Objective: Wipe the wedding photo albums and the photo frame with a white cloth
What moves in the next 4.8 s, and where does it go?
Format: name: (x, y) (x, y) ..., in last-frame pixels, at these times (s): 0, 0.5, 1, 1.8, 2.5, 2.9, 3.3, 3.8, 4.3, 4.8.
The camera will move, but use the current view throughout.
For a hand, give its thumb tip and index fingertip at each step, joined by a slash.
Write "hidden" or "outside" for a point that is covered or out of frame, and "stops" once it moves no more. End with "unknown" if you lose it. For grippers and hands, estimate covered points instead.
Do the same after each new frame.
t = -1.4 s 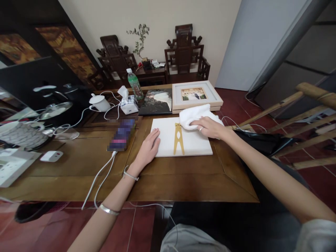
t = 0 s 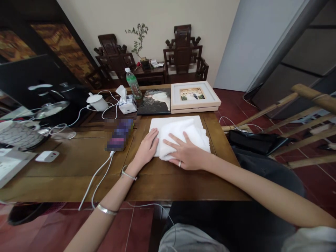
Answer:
white cloth: (183, 139) (178, 128) (180, 127) (182, 131) (179, 146) (177, 121) (176, 117) (206, 141) (197, 116) (206, 145)
left hand: (159, 138)/(161, 131) (159, 138)/(161, 131) (158, 138)/(161, 131) (158, 139)/(159, 130) (154, 135)/(155, 126) (158, 137)/(161, 131) stops
right hand: (172, 161)/(167, 157) (173, 145)/(166, 145) (170, 144)/(165, 142) (172, 148)/(166, 148) (170, 164)/(164, 169) (163, 130)/(161, 133) (165, 115)/(164, 119) (202, 156)/(197, 160) (192, 122)/(188, 125) (204, 162)/(199, 168)

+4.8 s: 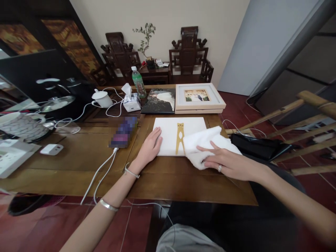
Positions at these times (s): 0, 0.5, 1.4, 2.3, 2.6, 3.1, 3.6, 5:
white cloth: (209, 146) (195, 123) (185, 121) (185, 123) (186, 146) (182, 121) (182, 142) hidden
right hand: (207, 164)/(201, 169) (180, 128)/(176, 129) (172, 132)/(168, 133) (171, 136)/(167, 135) (176, 165)/(169, 167) (167, 130)/(164, 131) (178, 158)/(171, 163) unknown

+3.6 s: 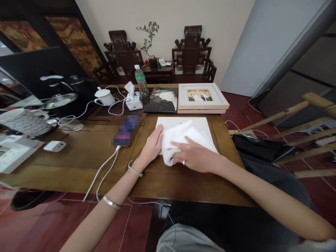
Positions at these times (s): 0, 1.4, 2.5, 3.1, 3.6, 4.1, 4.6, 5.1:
white cloth: (185, 142) hidden (212, 139) (191, 139) (190, 120) (191, 142) (189, 126) (193, 135)

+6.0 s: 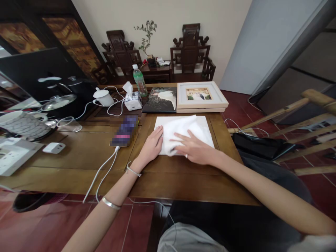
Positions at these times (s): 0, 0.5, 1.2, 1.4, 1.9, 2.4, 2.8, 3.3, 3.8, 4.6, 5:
white cloth: (184, 135) (184, 136) (182, 120) (173, 131) (179, 145) (175, 119) (204, 120) (208, 138) (206, 129) (188, 122) (187, 140)
left hand: (163, 138)/(166, 129) (163, 137)/(167, 128) (158, 133)/(160, 124) (150, 129)/(153, 120) (157, 132)/(160, 125) (161, 135)/(159, 123) (162, 138)/(165, 131) stops
right hand: (181, 151)/(173, 152) (183, 152)/(173, 154) (172, 130)/(166, 131) (169, 148)/(162, 151) (180, 163)/(172, 165) (167, 124)/(163, 126) (199, 126)/(194, 128) (206, 154)/(200, 154) (201, 142)/(197, 143) (172, 131)/(167, 130) (182, 158)/(172, 160)

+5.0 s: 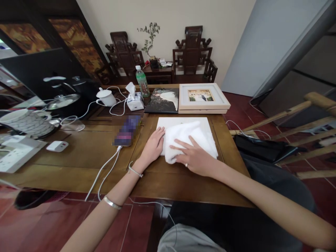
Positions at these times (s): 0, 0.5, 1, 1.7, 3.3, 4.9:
white cloth: (189, 141) (177, 127) (188, 123) (203, 121) (217, 136) (239, 147)
white wedding photo panel with gold stand: (186, 137) (186, 137) (186, 137) (186, 137) (187, 137) (188, 150)
left hand: (164, 138)/(168, 132) (153, 131)/(156, 120) (166, 138)/(168, 130) (166, 140)/(168, 131) (162, 136)/(159, 128) (172, 170)/(170, 152)
right hand: (183, 159)/(174, 161) (169, 140)/(163, 142) (176, 128)/(175, 134) (195, 128)/(192, 133) (211, 148)/(208, 152) (245, 127)/(234, 127)

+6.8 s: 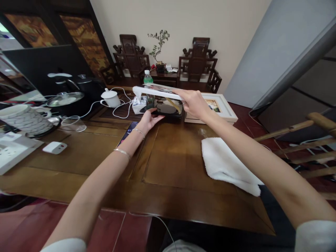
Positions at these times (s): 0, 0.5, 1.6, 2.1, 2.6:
white wedding photo panel with gold stand: (161, 92) (163, 91) (163, 107) (167, 108) (168, 108)
black wedding photo panel: (163, 107) (146, 132) (165, 171) stops
left hand: (156, 110)/(157, 108) (130, 146)/(131, 137) (150, 199)/(138, 183) stops
right hand: (187, 101)/(171, 91) (189, 102)/(175, 90) (177, 114)/(170, 110) (175, 121)/(173, 115) (176, 121)/(175, 116)

